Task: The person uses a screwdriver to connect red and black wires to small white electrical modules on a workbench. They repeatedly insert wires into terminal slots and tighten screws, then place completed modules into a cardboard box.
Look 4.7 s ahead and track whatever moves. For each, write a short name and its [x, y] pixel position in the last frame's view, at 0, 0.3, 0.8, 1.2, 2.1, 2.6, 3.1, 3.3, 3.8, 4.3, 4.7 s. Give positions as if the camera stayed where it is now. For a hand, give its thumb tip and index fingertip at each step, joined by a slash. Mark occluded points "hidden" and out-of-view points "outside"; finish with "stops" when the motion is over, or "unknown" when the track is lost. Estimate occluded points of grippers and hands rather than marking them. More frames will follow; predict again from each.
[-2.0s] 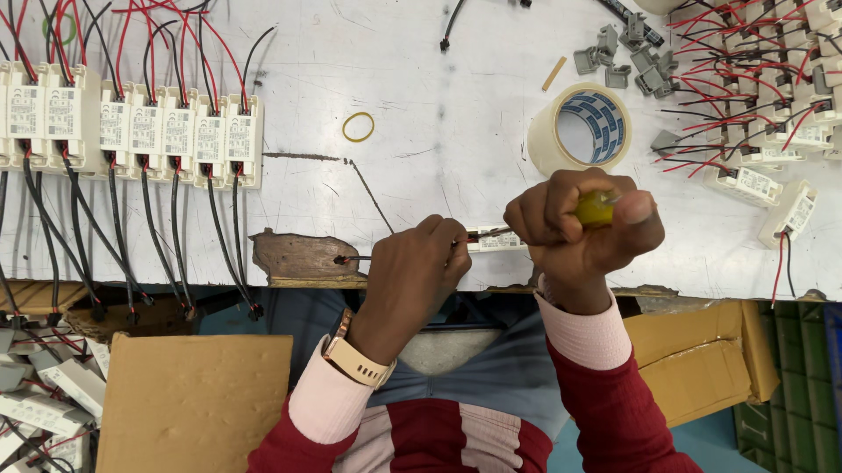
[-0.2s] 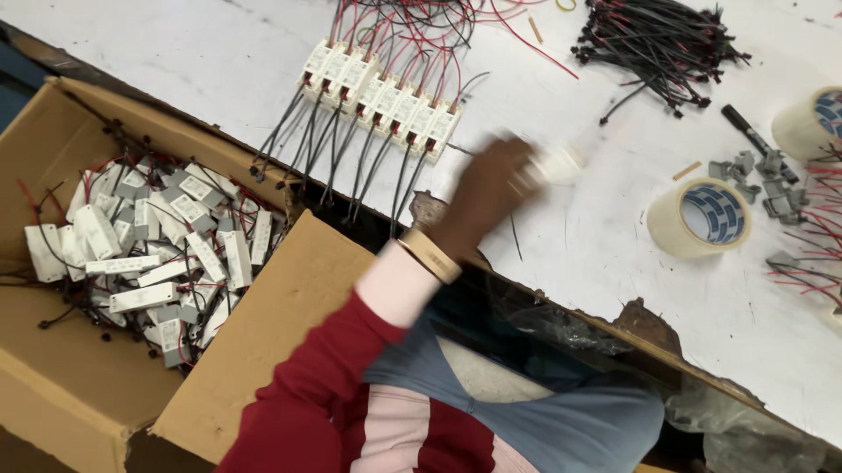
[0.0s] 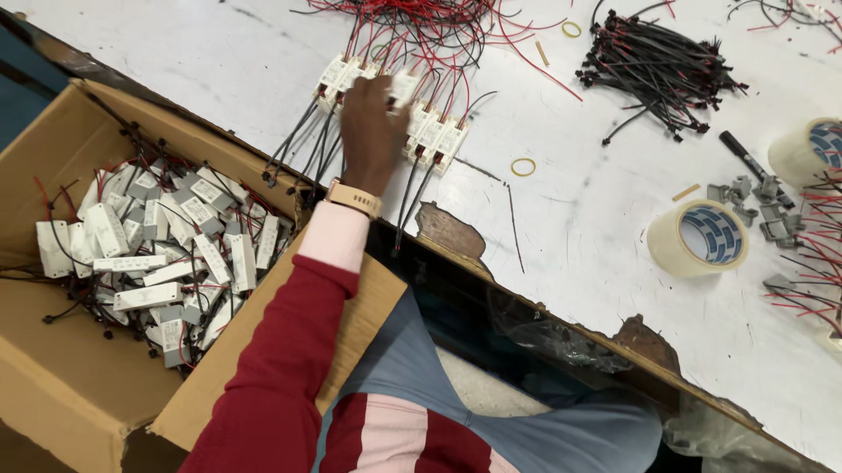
yellow-handled screwdriver: hidden hidden outside outside outside [662, 300] [626, 277] [626, 278] [620, 274] [706, 317] [696, 328]
white electrical module: outside outside outside outside outside [612, 295] [592, 264] [592, 265] [587, 258] [603, 275] [603, 275]
white electrical module: hidden hidden hidden hidden hidden [622, 273] [605, 244] [604, 246] [599, 239] [611, 251] [611, 251]
black connector cable: hidden hidden hidden hidden hidden hidden [635, 122] [564, 170] [521, 179] [624, 257] [625, 270]
left hand: [409, 112]/[393, 87] [413, 118]/[393, 87] [527, 219]/[533, 190] [530, 222]/[529, 195] [544, 220]/[543, 196] [549, 210]/[551, 190] [604, 145]/[598, 142] [536, 180]/[532, 171] [576, 188]/[579, 178] [645, 267]/[651, 251] [646, 278]/[647, 264]
right hand: [804, 288]/[819, 311] [833, 318]/outside [835, 425]/outside outside outside [645, 298]/[651, 268] [618, 273]/[627, 248] [617, 272]/[626, 249] [611, 269]/[616, 247] [675, 277]/[660, 263] [669, 282]/[657, 272]

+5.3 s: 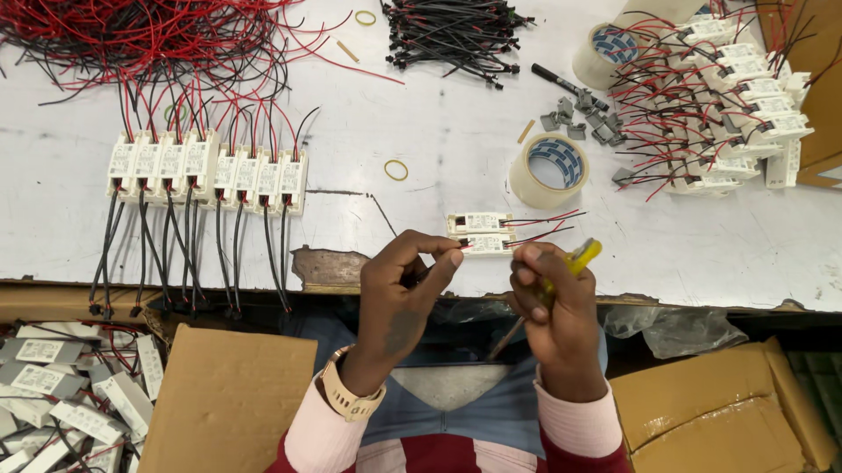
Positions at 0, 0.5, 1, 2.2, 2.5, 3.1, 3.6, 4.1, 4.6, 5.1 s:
yellow-handled screwdriver: [558, 281] [502, 286] [580, 212] [534, 203] [529, 199] [527, 203] [530, 215] [506, 54] [498, 95] [482, 93]
black connector cable: [441, 250] [442, 272] [411, 263] [396, 259] [396, 258] [396, 252] [400, 249] [412, 244] stops
bunch of black connector cables: [450, 53] [450, 53] [450, 53] [450, 53] [450, 53] [450, 53] [450, 53] [457, 36] [471, 86] [453, 85]
left hand: [458, 257]/[456, 251] [463, 267]/[462, 261] [451, 251]/[449, 246] [455, 249]/[446, 249] [454, 248]/[446, 249] [454, 247]/[445, 248] [457, 249]/[451, 250] [453, 238]/[450, 229] stops
right hand: [539, 251]/[522, 255] [499, 252]/[487, 261] [655, 179]/[581, 233] [569, 157]/[543, 199] [563, 149]/[538, 194] [561, 154]/[537, 201] [564, 162]/[537, 209] [489, 71]/[507, 55] [484, 115]/[499, 79] [472, 115]/[478, 90]

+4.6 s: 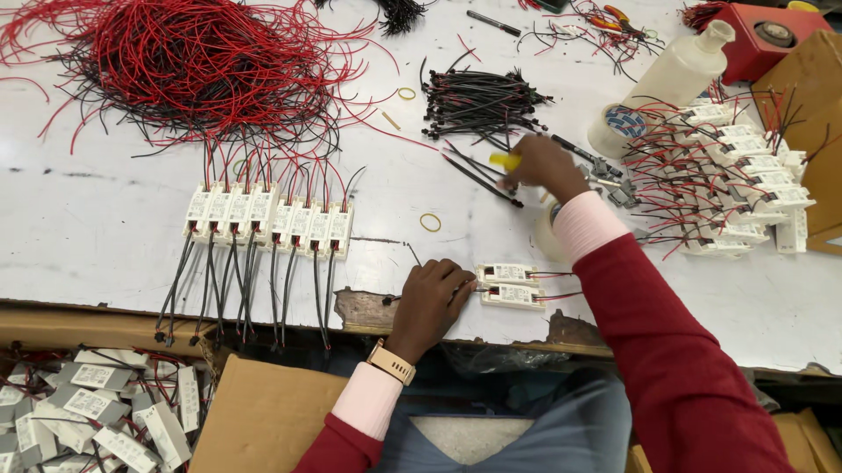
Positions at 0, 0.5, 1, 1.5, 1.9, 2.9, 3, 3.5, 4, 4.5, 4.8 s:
yellow-handled screwdriver: [516, 166] [501, 164] [503, 198] [501, 199] [543, 245] [557, 352] [551, 362] [585, 323] [528, 331] [520, 345] [607, 296]
bunch of black connector cables: [489, 158] [474, 157] [463, 169] [456, 192] stops
black connector cable: hidden hidden hidden hidden [498, 245] [476, 340] [475, 348] [443, 339] [444, 336] [451, 343] [434, 308]
left hand: [471, 286]/[469, 280] [471, 285]/[468, 280] [472, 283]/[469, 279] [468, 286]/[465, 281] [454, 263]/[455, 237] [496, 346]/[494, 341] [495, 352]/[492, 349] [475, 341]/[475, 340] [469, 336]/[472, 330] [477, 342]/[477, 338] [464, 310]/[467, 300]
right hand: [502, 182]/[517, 153] [492, 182]/[497, 161] [491, 211]/[496, 194] [488, 207]/[494, 192] [502, 237]/[500, 240] [510, 344]/[512, 339] [510, 356]/[515, 349] [530, 324]/[530, 316] [490, 338]/[489, 330] [500, 350]/[502, 340] [588, 301]/[584, 315]

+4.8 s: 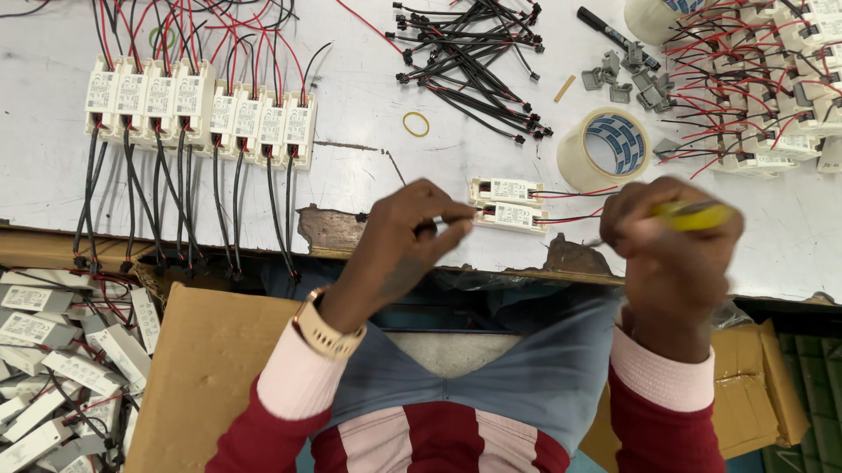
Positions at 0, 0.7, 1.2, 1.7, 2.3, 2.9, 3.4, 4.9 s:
yellow-handled screwdriver: [668, 221] [599, 145] [596, 137] [585, 144] [572, 141] [573, 132] [575, 127] [590, 251]
white electrical module: [509, 214] [509, 214] [509, 214] [509, 214] [509, 214] [509, 214] [509, 214] [189, 119]
black connector cable: [428, 223] [416, 195] [413, 195] [414, 190] [416, 185] [415, 183] [414, 175] hidden
left hand: [467, 227]/[470, 213] [478, 192]/[471, 190] [477, 192]/[471, 194] [479, 192]/[471, 192] [477, 192]/[472, 192] [478, 191]/[471, 190] [475, 187]/[474, 186] [216, 119]/[151, 102]
right hand: [644, 227]/[627, 240] [710, 122]/[602, 167] [680, 113]/[597, 139] [662, 117]/[587, 150] [636, 109]/[575, 147] [643, 99]/[576, 143] [636, 97]/[582, 122] [616, 215]/[585, 251]

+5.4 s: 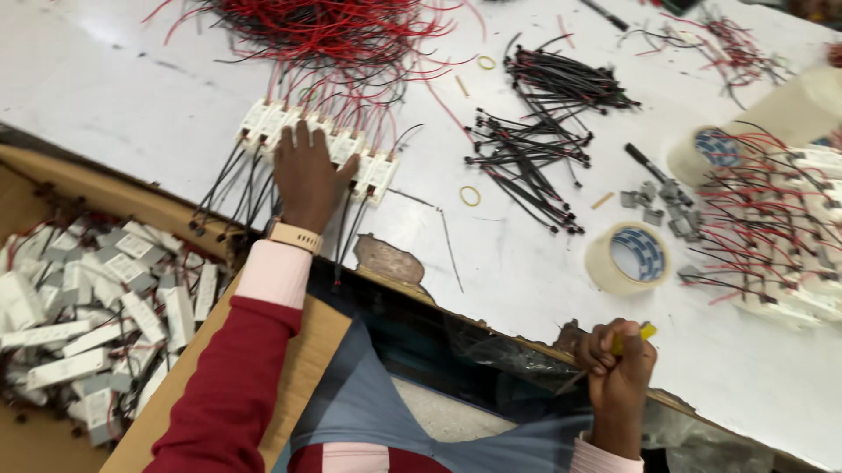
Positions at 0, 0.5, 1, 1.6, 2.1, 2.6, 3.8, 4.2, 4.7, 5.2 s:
yellow-handled screwdriver: [616, 348] [615, 353] [612, 348] [600, 350] [608, 337] [624, 351] outside outside outside [557, 299]
white electrical module: [342, 150] [365, 161] stops
black connector cable: hidden hidden [519, 235] [530, 263] [529, 295] [533, 311] [457, 251] [464, 251] [464, 256] [461, 271]
white electrical module: hidden hidden hidden hidden hidden hidden hidden hidden [839, 310] [531, 300]
white electrical module: hidden hidden hidden hidden hidden hidden hidden hidden outside [535, 280]
left hand: [356, 159]/[318, 134] [462, 202]/[467, 181] [522, 263]/[520, 263] [529, 265]/[524, 261] [563, 306]/[569, 289] [560, 315]/[566, 304] [488, 259]/[490, 249] [491, 261]/[493, 251] [487, 258]/[491, 248] [500, 276]/[499, 265]
right hand: [637, 326]/[609, 351] [623, 326]/[604, 354] [606, 319]/[600, 342] [594, 314]/[584, 328] [596, 307]/[583, 298] [600, 318]/[595, 317] outside outside [805, 291]/outside [537, 302]/[536, 244]

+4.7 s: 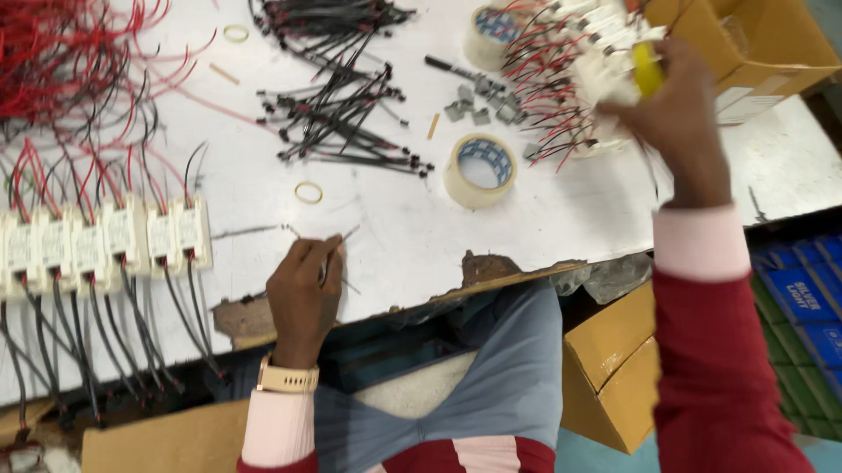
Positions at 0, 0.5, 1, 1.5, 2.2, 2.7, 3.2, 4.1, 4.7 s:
yellow-handled screwdriver: [646, 81] [428, 249] [453, 259] [501, 230] [441, 208] [429, 213] [421, 212] [425, 210] [462, 209]
black connector cable: [318, 263] [322, 290] [358, 305] [331, 295] [328, 304] [327, 305] [326, 305] [333, 299] [346, 292]
white electrical module: [618, 116] [407, 258] stops
white electrical module: [618, 87] [400, 236] stops
left hand: [342, 248]/[339, 236] [363, 269]/[356, 257] [387, 285]/[380, 272] [369, 273]/[365, 268] [379, 277]/[371, 284] [381, 276]/[372, 283] [381, 276]/[373, 284] [382, 275]/[376, 282] [390, 279]/[383, 270]
right hand: [593, 115]/[634, 61] [413, 262]/[378, 210] [411, 257]/[405, 266] [528, 198]/[497, 240] [488, 167]/[444, 216] [456, 172]/[433, 216] [446, 171]/[429, 205] [440, 170]/[430, 204] [507, 184]/[472, 213]

